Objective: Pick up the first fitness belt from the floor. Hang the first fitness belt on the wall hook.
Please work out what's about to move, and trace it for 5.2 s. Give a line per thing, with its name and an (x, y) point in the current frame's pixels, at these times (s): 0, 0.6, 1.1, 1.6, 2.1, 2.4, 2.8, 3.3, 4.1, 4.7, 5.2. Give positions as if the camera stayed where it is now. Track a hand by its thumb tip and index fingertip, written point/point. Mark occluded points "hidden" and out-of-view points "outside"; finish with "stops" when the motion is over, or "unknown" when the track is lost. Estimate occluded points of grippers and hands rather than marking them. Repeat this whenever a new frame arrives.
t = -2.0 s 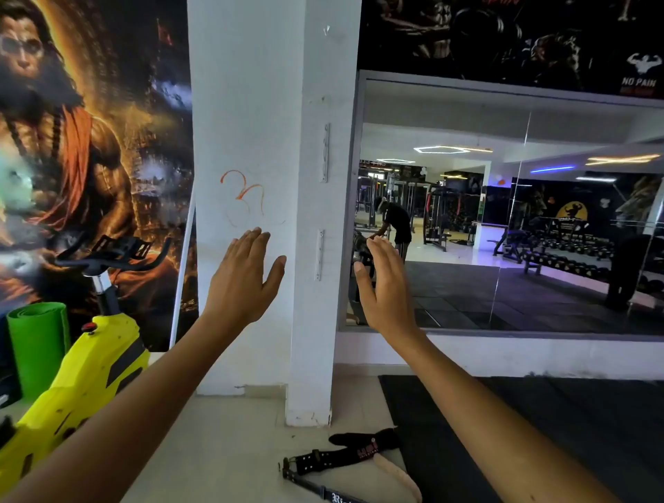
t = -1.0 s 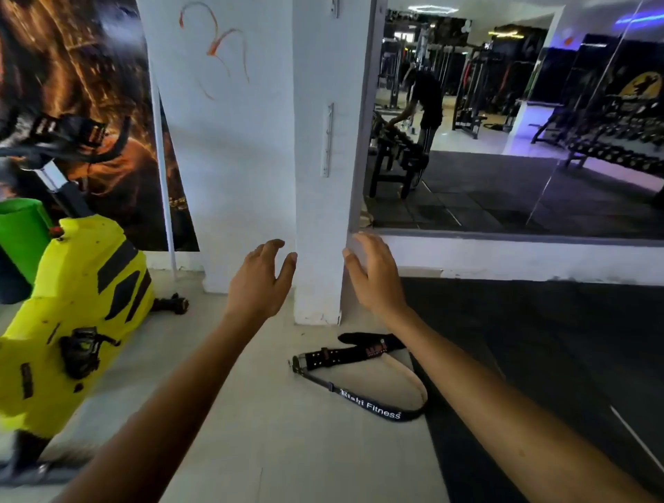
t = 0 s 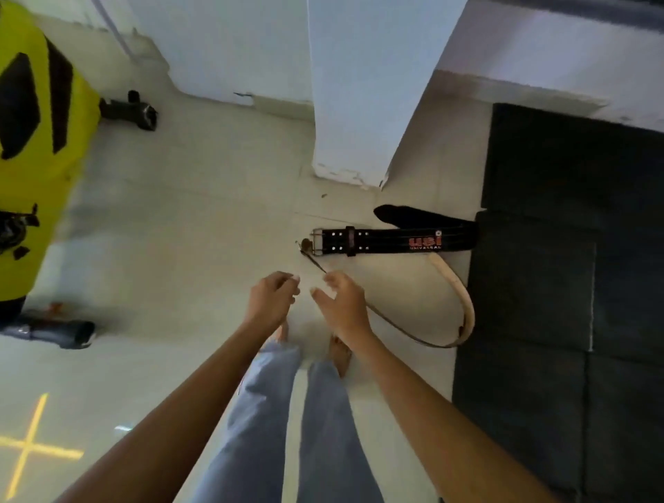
black leather Rishi Fitness belt: (441, 345) (443, 329) (402, 317) (307, 235) (229, 203) (141, 293) (2, 352) (29, 325) hidden hidden hidden
left hand: (296, 277)/(300, 283) (299, 254)/(303, 256) (301, 241)/(306, 250) (279, 93)/(285, 127) unknown
right hand: (313, 290)/(321, 279) (311, 272)/(318, 264) (312, 247)/(308, 253) (295, 132)/(288, 146) unknown

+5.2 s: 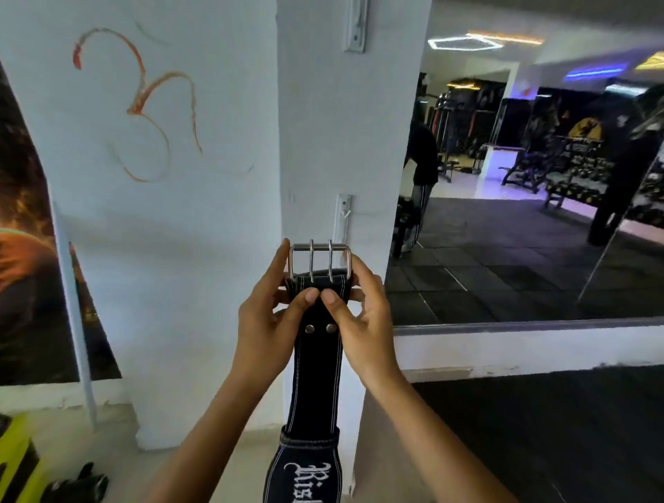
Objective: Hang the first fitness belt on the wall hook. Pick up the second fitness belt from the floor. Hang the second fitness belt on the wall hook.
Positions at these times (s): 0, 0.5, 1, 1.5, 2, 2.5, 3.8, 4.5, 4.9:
black leather Rishi Fitness belt: (308, 467) (360, 247) (366, 203) (354, 219) (347, 232) stops
left hand: (312, 290)/(288, 241) (361, 25)/outside outside (349, 48)/(341, 12) (335, 225)/(332, 205) (313, 423)/(308, 411) outside (273, 484)/(274, 497) (264, 421)/(265, 428)
right hand: (327, 290)/(347, 252) (371, 30)/outside outside (360, 64)/(370, 25) (334, 225)/(350, 195) (332, 419)/(335, 400) outside (278, 482)/(282, 479) (278, 379)/(277, 384)

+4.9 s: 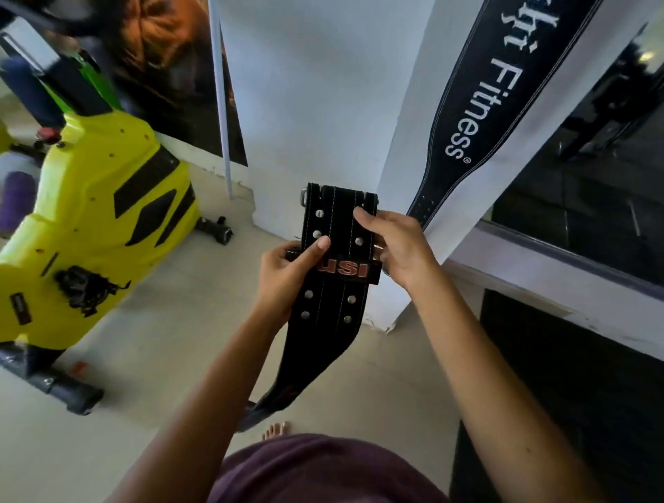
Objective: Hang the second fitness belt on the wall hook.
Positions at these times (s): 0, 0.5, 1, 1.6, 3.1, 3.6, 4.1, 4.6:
black USI belt with red logo: (316, 347) (329, 366) (324, 351) (317, 382) (351, 386) (370, 370) (421, 349) (542, 137)
left hand: (326, 241)/(327, 250) (342, 251)/(333, 276) (343, 246)/(336, 263) (343, 250)/(330, 275) (366, 341)/(366, 316) (393, 279)/(405, 271) (456, 194)/(483, 221) outside
right hand: (353, 214)/(353, 221) (324, 351)/(325, 331) (370, 234)/(372, 226) (338, 315)/(343, 296) (382, 300)/(390, 288) (471, 249)/(435, 258) (529, 234)/(503, 235) outside

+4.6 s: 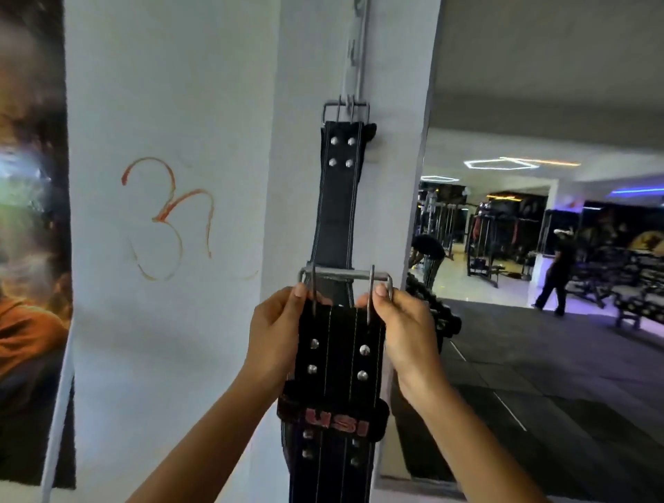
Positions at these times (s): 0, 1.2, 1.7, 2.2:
black USI belt with red logo: (330, 467) (332, 239) (328, 270) (333, 329)
left hand: (301, 282)/(328, 302) (315, 51)/(312, 83) (330, 92)/(323, 64) (321, 195)/(325, 164)
right hand: (375, 282)/(354, 302) (385, 47)/(382, 59) (379, 108)/(381, 105) (374, 196)/(372, 167)

